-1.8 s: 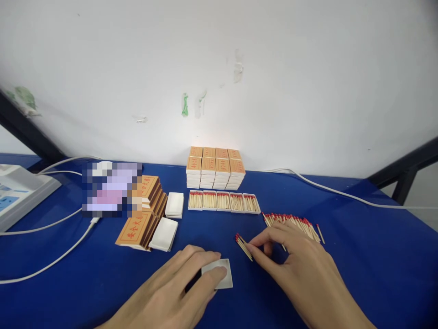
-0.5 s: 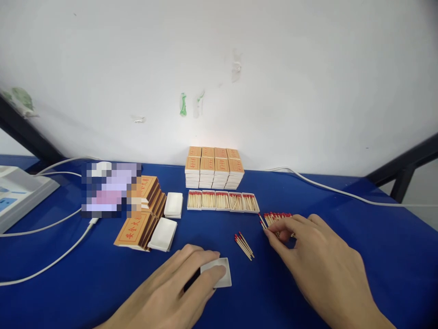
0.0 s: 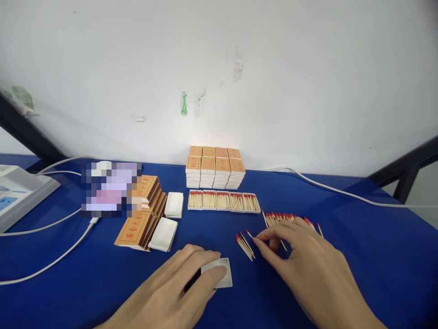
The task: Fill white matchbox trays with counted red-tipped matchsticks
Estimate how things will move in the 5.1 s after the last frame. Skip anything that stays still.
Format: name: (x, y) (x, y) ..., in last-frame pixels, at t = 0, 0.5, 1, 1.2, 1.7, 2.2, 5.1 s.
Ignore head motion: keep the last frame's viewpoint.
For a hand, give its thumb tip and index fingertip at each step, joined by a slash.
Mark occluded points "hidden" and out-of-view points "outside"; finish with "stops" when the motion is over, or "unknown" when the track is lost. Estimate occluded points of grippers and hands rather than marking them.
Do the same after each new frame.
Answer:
right hand: (257, 235)/(262, 246) (271, 223)/(275, 237) (273, 224)/(276, 236) (276, 233)/(278, 245) (273, 232)/(274, 243) (284, 225)/(284, 241) (268, 228)/(269, 237)

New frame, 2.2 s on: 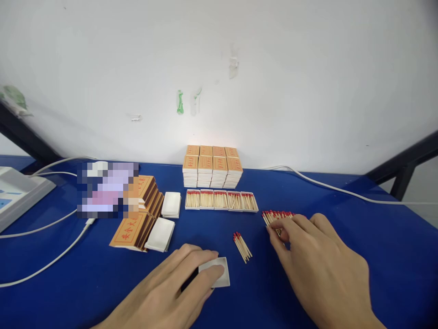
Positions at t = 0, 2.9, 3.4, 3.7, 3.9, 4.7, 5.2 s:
red-tipped matchstick: hidden (255, 225) (249, 231) (247, 234) (249, 241) hidden hidden
red-tipped matchstick: hidden hidden hidden hidden hidden (275, 264) (276, 255)
right hand: (281, 224)/(281, 240) (265, 227)/(266, 236) (258, 233)/(261, 242) (256, 237)/(261, 247) (254, 238)/(261, 251) (257, 233)/(260, 240) (279, 253)/(284, 259)

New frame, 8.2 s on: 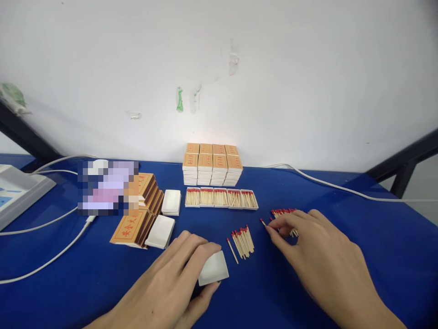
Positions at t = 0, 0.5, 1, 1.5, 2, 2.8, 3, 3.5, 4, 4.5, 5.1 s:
red-tipped matchstick: hidden (270, 224) (255, 232) (255, 232) (255, 232) hidden hidden hidden hidden hidden hidden
red-tipped matchstick: hidden hidden hidden (258, 226) (260, 236) hidden hidden hidden hidden hidden hidden
red-tipped matchstick: hidden hidden hidden hidden hidden hidden hidden hidden (268, 221) (260, 238) (260, 238)
right hand: (272, 224)/(272, 232) (276, 221)/(278, 231) (283, 211)/(284, 223) (260, 221)/(267, 235) (259, 222)/(265, 232) (268, 218)/(269, 229) (280, 214)/(282, 224) (280, 220)/(281, 232) (275, 223)/(278, 234) (261, 227)/(266, 242) (270, 247)/(273, 255)

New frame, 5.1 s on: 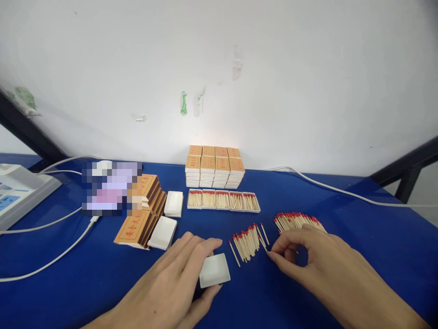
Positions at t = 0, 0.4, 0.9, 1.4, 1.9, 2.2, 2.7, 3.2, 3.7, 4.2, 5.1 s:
red-tipped matchstick: hidden hidden (287, 240) (264, 230) (270, 231) hidden hidden hidden hidden hidden hidden
red-tipped matchstick: hidden hidden hidden hidden (274, 227) (264, 227) hidden hidden hidden hidden hidden
right hand: (273, 250)/(276, 258) (271, 236)/(271, 243) (295, 240)/(303, 256) (272, 228)/(275, 239) (279, 227)/(282, 236) (268, 226)/(271, 237) (262, 224)/(255, 224) (275, 221)/(268, 220) (289, 226)/(286, 235) (271, 234)/(275, 243) (285, 216)/(280, 217)

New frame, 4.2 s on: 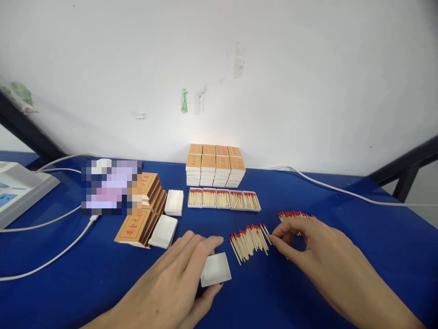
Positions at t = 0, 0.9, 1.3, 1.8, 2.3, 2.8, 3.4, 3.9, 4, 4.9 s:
white matchbox tray: (216, 269) (216, 269) (216, 269) (216, 269) (216, 270) (215, 269) (216, 269) (216, 269) (216, 269) (211, 262)
red-tipped matchstick: hidden hidden (282, 221) (275, 225) (268, 233) hidden hidden hidden hidden hidden
left hand: (209, 275)/(226, 246) (209, 276)/(226, 244) (210, 272)/(226, 244) (209, 275)/(226, 246) (209, 273)/(225, 244) (209, 272)/(226, 245) (212, 272)/(226, 245) (209, 272)/(225, 245) (210, 274)/(224, 245) (206, 267)/(221, 238)
right hand: (272, 232)/(275, 241) (285, 214)/(280, 215) (288, 220)/(287, 229) (274, 226)/(276, 233) (270, 229)/(271, 241) (284, 218)/(285, 223) (294, 220)/(291, 229) (290, 219)/(289, 233) (287, 220)/(287, 233) (233, 246)/(254, 235)

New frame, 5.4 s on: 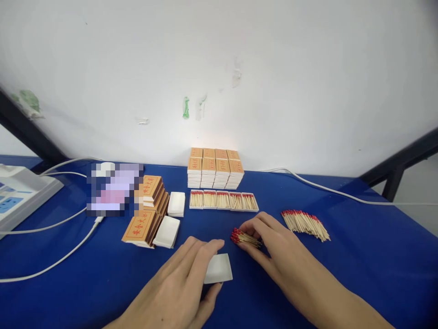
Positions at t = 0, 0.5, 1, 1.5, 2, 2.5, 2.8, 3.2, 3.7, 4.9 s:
white matchbox tray: (218, 269) (224, 271) (224, 270) (224, 271) (224, 270) (225, 268) (226, 266) (229, 274) (231, 276) (232, 285)
bunch of red-tipped matchsticks: (245, 239) (245, 240) (244, 240) (231, 261) (221, 269) (224, 266) (226, 264) (229, 272) (231, 274) (232, 283)
left hand: (207, 276)/(225, 247) (205, 278)/(227, 250) (209, 278)/(228, 251) (210, 279)/(225, 246) (212, 281)/(225, 245) (209, 277)/(224, 241) (210, 276)/(224, 239) (209, 282)/(231, 249) (214, 284)/(231, 247) (211, 290)/(235, 252)
right hand: (243, 237)/(240, 241) (242, 236)/(240, 244) (243, 234)/(240, 244) (237, 264)/(226, 274) (226, 280)/(223, 278) (228, 277)/(228, 282) (236, 245)/(237, 254) (243, 241)/(245, 246) (234, 274)/(241, 273) (244, 229)/(244, 227)

